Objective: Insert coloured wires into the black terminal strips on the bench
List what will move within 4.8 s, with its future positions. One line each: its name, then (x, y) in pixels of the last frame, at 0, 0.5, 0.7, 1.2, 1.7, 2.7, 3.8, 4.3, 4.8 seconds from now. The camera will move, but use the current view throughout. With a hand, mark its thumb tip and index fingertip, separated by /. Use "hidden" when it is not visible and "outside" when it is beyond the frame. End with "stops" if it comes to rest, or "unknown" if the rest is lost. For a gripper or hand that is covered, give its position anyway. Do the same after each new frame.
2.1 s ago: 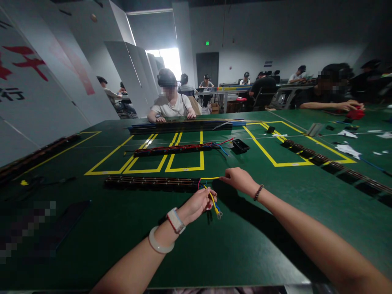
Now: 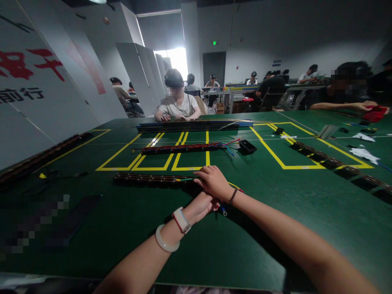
yellow wire: (219, 180) (219, 180) (219, 180) (219, 181) (220, 181) (216, 185) (208, 185) (216, 193) (219, 178)
green wire with yellow tip: (190, 179) (191, 178) (191, 178) (187, 179) (201, 168) (221, 199) hidden (221, 206) (215, 199)
blue wire: (222, 208) (211, 188) (209, 186) (213, 200) (213, 200) (218, 203) hidden (221, 212) (216, 208)
left hand: (221, 192)/(220, 195) (215, 195)/(211, 198) (216, 199)/(210, 201) (202, 181)/(199, 181) (210, 186)/(212, 174) (215, 191)/(214, 197) stops
right hand: (196, 181)/(196, 175) (224, 183)/(224, 184) (223, 182)/(224, 183) (224, 182)/(223, 183) (223, 182)/(223, 183) (214, 193)/(220, 193) (217, 199)/(215, 194) (219, 201)/(228, 208) (224, 178)/(232, 182)

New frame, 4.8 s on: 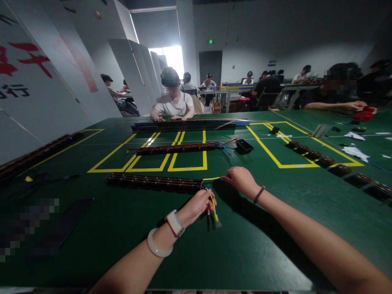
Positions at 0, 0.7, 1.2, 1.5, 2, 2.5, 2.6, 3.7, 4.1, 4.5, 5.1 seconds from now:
yellow wire: (216, 178) (215, 181) (215, 181) (215, 181) (215, 181) (215, 181) (215, 181) (216, 181) (213, 182) (211, 184) (203, 187)
green wire with yellow tip: (212, 200) (213, 200) (197, 174) (187, 179) (186, 183) (185, 185) (185, 185) (217, 189) (210, 188) (217, 198) hidden
blue wire: (213, 210) (215, 212) (217, 212) (216, 213) (215, 211) (207, 184) (206, 184) (211, 213) (211, 213) (217, 201) hidden
red wire: (202, 185) (202, 185) (207, 200) (210, 211) (210, 211) hidden hidden hidden hidden (198, 185) (195, 189)
left hand: (213, 189)/(214, 197) (211, 188)/(213, 193) (213, 196)/(215, 195) (216, 198)/(216, 197) (216, 194)/(215, 195) (209, 195)/(206, 200) (208, 196)/(204, 200) (212, 196)/(218, 190) (212, 196)/(210, 200) (211, 193)/(212, 195) (210, 187)/(214, 197)
right hand: (221, 178)/(229, 182) (219, 198)/(210, 199) (202, 180)/(201, 179) (193, 182)/(195, 181) (199, 184)/(197, 176) (218, 183)/(218, 183) (218, 183)/(218, 183) (217, 183)/(217, 184) (213, 189)/(216, 188) (210, 194)/(217, 192) (211, 197)/(211, 196)

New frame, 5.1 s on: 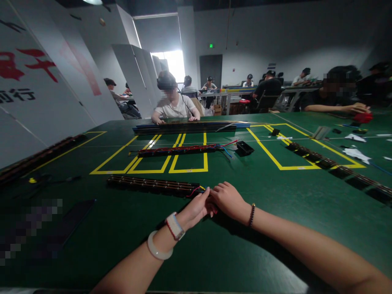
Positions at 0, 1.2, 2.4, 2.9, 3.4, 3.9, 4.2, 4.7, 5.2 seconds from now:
yellow wire: (203, 189) (210, 194) (203, 190) (212, 197) (212, 197) (214, 181) (214, 180) (209, 182) (209, 182)
green wire with yellow tip: hidden hidden hidden (219, 213) (216, 210) (212, 201) (212, 200) (213, 204) (209, 183)
blue wire: hidden hidden hidden hidden (223, 216) (216, 207) (217, 207) (219, 209) (216, 203)
left hand: (211, 188)/(215, 198) (210, 190)/(217, 187) (212, 192)/(212, 200) (213, 190)/(215, 198) (213, 190)/(216, 197) (212, 190)/(217, 200) (213, 190)/(220, 199) (211, 189)/(214, 195) (211, 192)/(218, 197)
right hand: (212, 198)/(212, 197) (215, 204)/(220, 206) (215, 204)/(214, 202) (214, 208)/(218, 203) (218, 206)/(223, 210) (222, 179)/(229, 181) (221, 180)/(224, 180) (217, 204)/(209, 203) (215, 186)/(209, 185)

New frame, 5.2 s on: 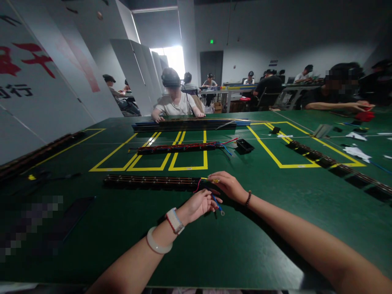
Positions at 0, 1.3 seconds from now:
green wire with yellow tip: (209, 180) (182, 184)
blue wire: (216, 201) (207, 199)
right hand: (215, 184)/(208, 182) (213, 178)/(210, 174)

